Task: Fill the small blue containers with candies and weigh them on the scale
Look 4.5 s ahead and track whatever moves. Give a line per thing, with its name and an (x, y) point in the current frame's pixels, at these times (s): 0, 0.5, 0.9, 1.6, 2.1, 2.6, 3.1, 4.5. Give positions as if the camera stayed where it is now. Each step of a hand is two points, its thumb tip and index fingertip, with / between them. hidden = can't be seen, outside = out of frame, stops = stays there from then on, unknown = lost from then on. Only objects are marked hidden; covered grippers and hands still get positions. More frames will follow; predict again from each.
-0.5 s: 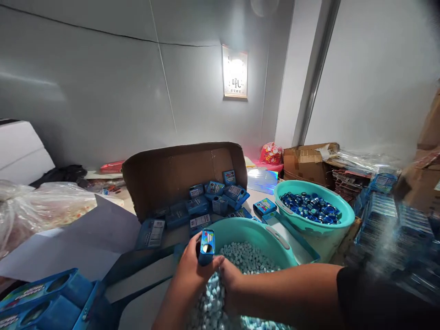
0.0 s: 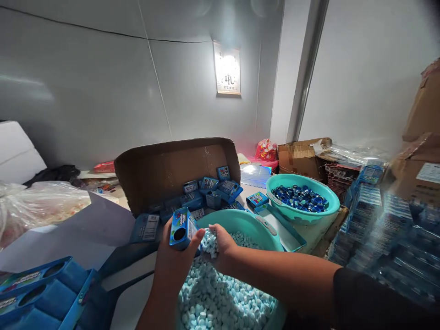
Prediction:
small blue candy container: (183, 229) (185, 233) (202, 241) (205, 245) stops
handful of pale blue candies: (209, 243) (224, 219) (214, 199) (216, 209) (212, 215) (211, 216) (211, 218) (213, 215)
left hand: (201, 227)/(183, 215) (196, 227)/(184, 216) (214, 247)/(207, 222) (218, 247)/(201, 219) (221, 254)/(213, 229) (219, 253)/(212, 230) (219, 251)/(212, 228) (219, 246)/(214, 225)
right hand: (210, 227)/(206, 231) (225, 206)/(222, 206) (213, 187)/(210, 187) (213, 197)/(210, 197) (208, 201)/(206, 202) unknown

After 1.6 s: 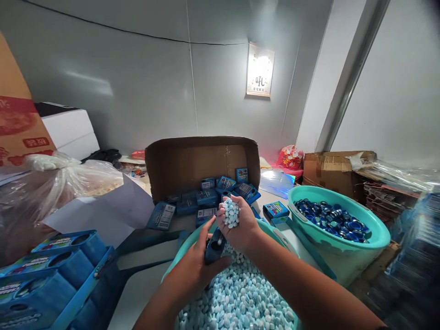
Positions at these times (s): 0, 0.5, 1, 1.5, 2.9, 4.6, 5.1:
handful of pale blue candies: (230, 213) (226, 218) (225, 220) (224, 221) (227, 218) (222, 218) (222, 217)
left hand: (227, 256)/(214, 220) (230, 264)/(224, 233) (228, 263)/(224, 234) (228, 261)/(224, 232) (229, 256)/(226, 229) unknown

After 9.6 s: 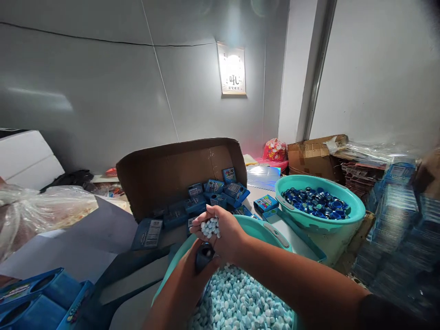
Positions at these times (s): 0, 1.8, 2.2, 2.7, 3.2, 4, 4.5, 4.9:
small blue candy container: (203, 258) (201, 256) (203, 260) (195, 250) (194, 254) (172, 247) (177, 248) (183, 248)
handful of pale blue candies: (210, 227) (207, 239) hidden hidden hidden hidden hidden hidden
left hand: (215, 253)/(213, 236) (212, 252)/(208, 236) (214, 253)/(211, 248) (206, 244)/(198, 229) (212, 248)/(199, 235) (180, 232)/(155, 226) (182, 232)/(164, 225) (191, 233)/(175, 226)
right hand: (208, 209)/(202, 218) (201, 211)/(195, 226) (195, 208)/(189, 231) (205, 198)/(191, 218) (212, 197)/(189, 218) (205, 215)/(202, 216) (196, 303)/(201, 281) unknown

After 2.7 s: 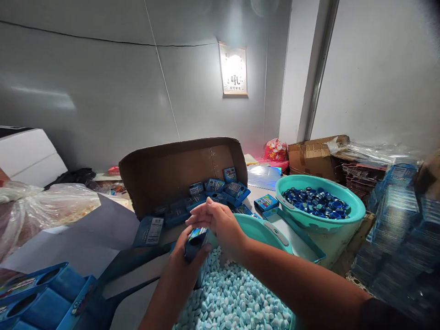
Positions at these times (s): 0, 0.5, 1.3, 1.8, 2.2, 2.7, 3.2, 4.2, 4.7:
small blue candy container: (196, 247) (195, 250) (173, 243) (178, 244) (183, 244) (187, 247) (187, 247) (204, 263) (204, 268)
handful of pale blue candies: hidden hidden hidden hidden hidden hidden hidden (206, 219) (202, 229)
left hand: (206, 241)/(198, 226) (212, 244)/(200, 232) (181, 228)/(156, 223) (184, 229)/(165, 222) (192, 230)/(176, 222) (194, 232)/(179, 223) (194, 231)/(178, 221) (221, 260)/(210, 235) (221, 265)/(208, 242)
right hand: (206, 195)/(192, 215) (213, 194)/(190, 214) (206, 213)/(202, 214) (196, 298)/(201, 277) unknown

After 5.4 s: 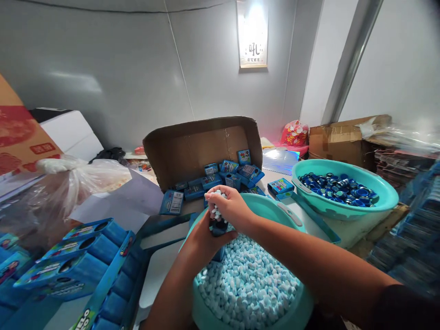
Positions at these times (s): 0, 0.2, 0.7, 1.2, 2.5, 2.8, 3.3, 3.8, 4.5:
small blue candy container: (219, 234) (219, 234) (219, 234) (219, 234) (220, 235) (220, 236) (223, 236) (212, 223) (209, 223)
handful of pale blue candies: (217, 204) (218, 206) (218, 207) (218, 216) (224, 219) (224, 222) (228, 220) hidden hidden
left hand: (234, 232)/(225, 210) (235, 232)/(225, 214) (236, 232)/(226, 214) (235, 232)/(225, 210) (236, 235)/(225, 216) (236, 236)/(226, 215) (238, 238)/(228, 218) (228, 218)/(214, 207) (222, 212)/(210, 208)
right hand: (206, 195)/(208, 199) (206, 195)/(208, 199) (205, 196)/(208, 199) (207, 197)/(211, 203) (215, 186)/(210, 209) (218, 188)/(207, 212) (236, 175)/(218, 200) (211, 200)/(217, 207) (201, 208)/(211, 211)

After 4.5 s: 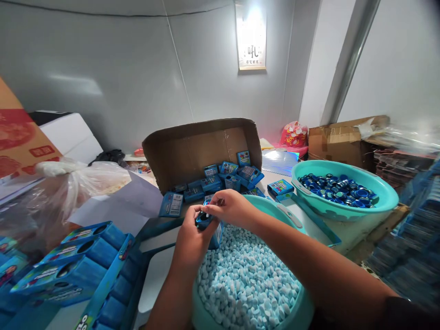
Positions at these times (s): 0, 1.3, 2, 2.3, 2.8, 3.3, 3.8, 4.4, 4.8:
small blue candy container: (208, 226) (160, 267) stops
left hand: (222, 215)/(209, 211) (157, 241)/(149, 236) (144, 243)/(141, 240) (137, 244)/(134, 241) (229, 284)/(231, 277) unknown
right hand: (200, 211)/(211, 214) (221, 274)/(217, 264) (219, 256)/(218, 253) (219, 257)/(216, 254) (223, 249)/(221, 249) (232, 258)/(225, 247) (228, 262)/(228, 252) (229, 264)/(228, 251) (230, 263)/(228, 256)

